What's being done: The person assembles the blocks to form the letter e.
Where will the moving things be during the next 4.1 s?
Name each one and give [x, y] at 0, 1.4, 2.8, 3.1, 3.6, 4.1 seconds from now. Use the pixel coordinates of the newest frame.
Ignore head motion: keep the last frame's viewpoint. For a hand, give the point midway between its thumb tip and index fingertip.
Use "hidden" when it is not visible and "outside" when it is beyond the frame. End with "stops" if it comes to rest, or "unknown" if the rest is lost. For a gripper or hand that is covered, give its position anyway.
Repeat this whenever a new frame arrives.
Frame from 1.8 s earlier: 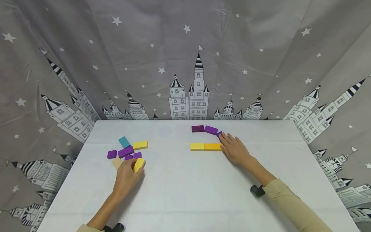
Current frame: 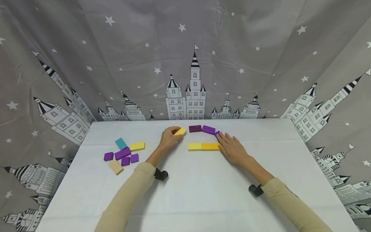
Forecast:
left hand: [174, 132] [177, 131] [175, 131] [164, 133] [124, 138] [112, 141]

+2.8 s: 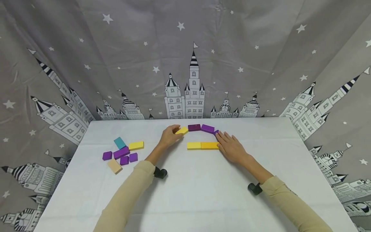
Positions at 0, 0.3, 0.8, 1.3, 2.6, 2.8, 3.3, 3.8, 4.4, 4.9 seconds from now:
teal rectangular block: [119, 142] [119, 142] [119, 142] [119, 142] [144, 134] [160, 138] [178, 143] stops
left hand: [174, 130] [163, 132] [123, 138] [111, 141] [136, 135] [152, 138] [169, 142] stops

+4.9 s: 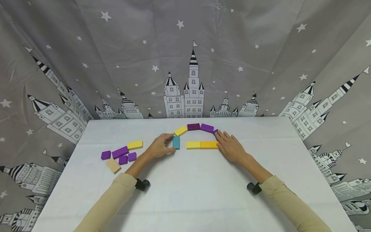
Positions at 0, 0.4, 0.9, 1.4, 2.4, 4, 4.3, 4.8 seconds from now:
small purple square block: [132, 157] [132, 157] [132, 157] [132, 156] [150, 148] [183, 145] stops
left hand: [167, 141] [151, 144] [125, 154] [126, 156] [143, 148] [176, 145] stops

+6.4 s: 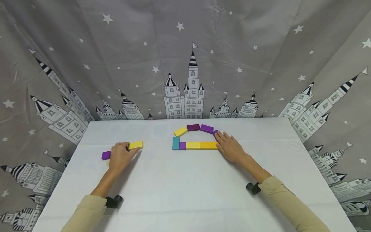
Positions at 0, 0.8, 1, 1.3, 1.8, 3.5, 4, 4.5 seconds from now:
yellow rectangular block: hidden [137, 144] [138, 144] [147, 145] [166, 151] [178, 156] stops

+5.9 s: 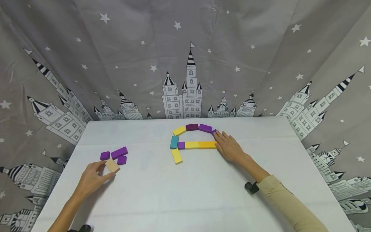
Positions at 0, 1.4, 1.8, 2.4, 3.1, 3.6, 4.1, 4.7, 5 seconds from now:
natural wood rectangular block: [112, 166] [170, 166] [183, 170] stops
left hand: [103, 167] [162, 168] [176, 171] [177, 170] [177, 170] [177, 170] [177, 170] [146, 156] [120, 148]

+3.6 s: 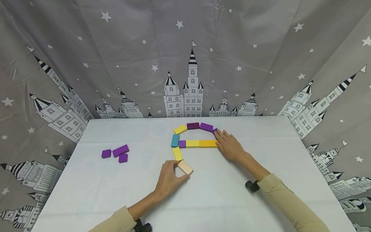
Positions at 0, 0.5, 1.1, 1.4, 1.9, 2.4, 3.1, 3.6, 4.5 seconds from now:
long purple rectangular block: [121, 151] [121, 151] [121, 151] [121, 151] [122, 150] [121, 150] [143, 146] [176, 159] [201, 174]
left hand: [178, 169] [178, 169] [147, 154] [121, 147] [112, 150] [112, 151] [135, 146] [168, 159] [193, 173]

